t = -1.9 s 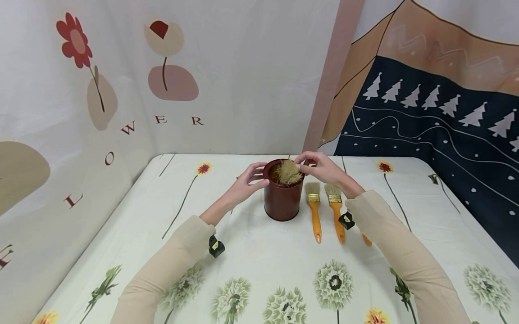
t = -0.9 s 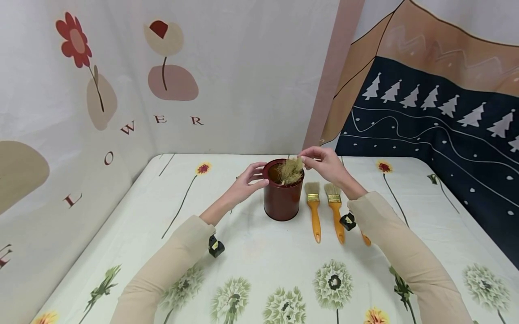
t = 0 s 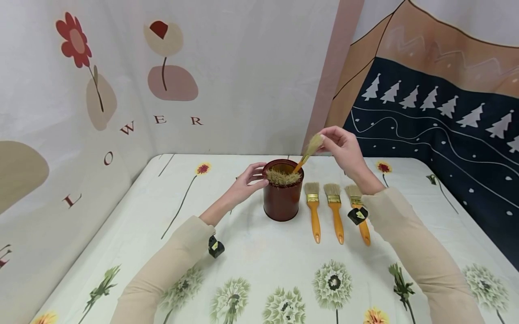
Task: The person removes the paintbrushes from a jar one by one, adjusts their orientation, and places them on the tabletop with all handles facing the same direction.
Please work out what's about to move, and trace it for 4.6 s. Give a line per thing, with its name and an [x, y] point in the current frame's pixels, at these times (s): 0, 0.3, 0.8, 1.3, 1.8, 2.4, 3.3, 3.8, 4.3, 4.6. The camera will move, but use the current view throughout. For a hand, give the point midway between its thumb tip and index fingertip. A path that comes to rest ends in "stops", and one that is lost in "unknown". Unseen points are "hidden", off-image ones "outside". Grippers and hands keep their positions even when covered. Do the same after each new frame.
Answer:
orange-handled paintbrush: [308, 153] [312, 150] [321, 146] [335, 142] [352, 155] [369, 174] [382, 190] [383, 199] [384, 205] [384, 207]
right hand: [312, 136] [319, 131] [335, 122] [350, 117] [356, 126] [364, 138] [374, 159] [373, 169] [375, 177] [375, 181]

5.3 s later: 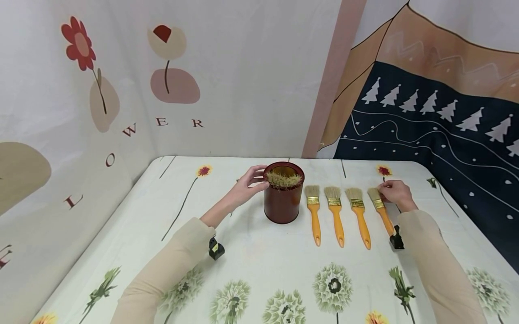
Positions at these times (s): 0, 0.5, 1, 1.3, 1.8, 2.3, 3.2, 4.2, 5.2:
orange-handled paintbrush: hidden hidden hidden hidden hidden hidden [288, 181] [289, 181] [304, 169]
right hand: [374, 189] [376, 186] [365, 179] [353, 179] [338, 183] [324, 187] [299, 184] [291, 181] [312, 158]

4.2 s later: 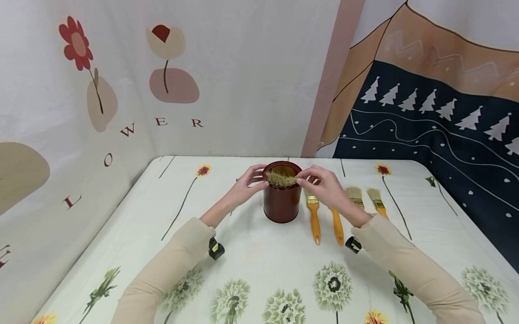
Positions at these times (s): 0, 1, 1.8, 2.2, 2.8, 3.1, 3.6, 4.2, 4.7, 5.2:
orange-handled paintbrush: [289, 181] [303, 169] [318, 158] [329, 151] [350, 155] [356, 161] [368, 169] [386, 179] [400, 187] [409, 195]
right hand: [291, 180] [311, 157] [334, 140] [349, 133] [366, 135] [368, 138] [375, 142] [386, 149] [396, 157] [404, 165]

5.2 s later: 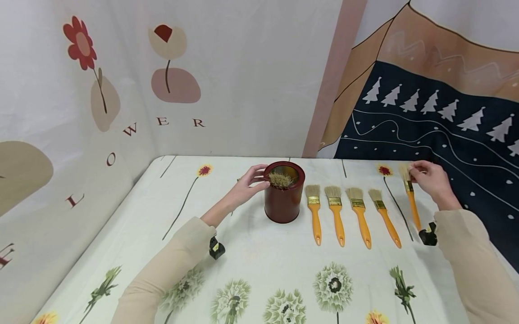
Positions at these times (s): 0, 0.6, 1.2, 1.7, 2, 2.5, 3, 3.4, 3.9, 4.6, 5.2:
orange-handled paintbrush: [410, 195] [408, 204] [402, 207] stops
right hand: [405, 166] [399, 177] [396, 185] [396, 181] [380, 174] [355, 173] [327, 177] [312, 182] [299, 180] [279, 183] [278, 184]

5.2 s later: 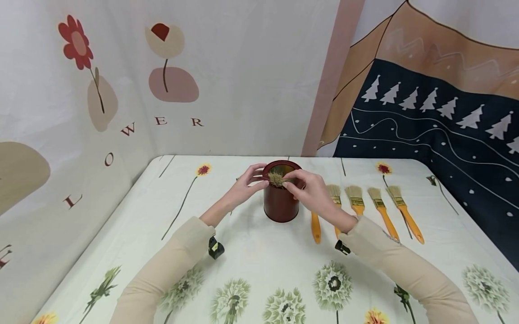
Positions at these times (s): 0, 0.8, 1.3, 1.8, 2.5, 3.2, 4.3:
wide orange-handled paintbrush: [277, 179] [293, 170] [308, 158] [328, 147] [362, 151] [386, 163] [415, 180]
right hand: [277, 183] [299, 158] [322, 145] [351, 132] [383, 130] [399, 137] [417, 149]

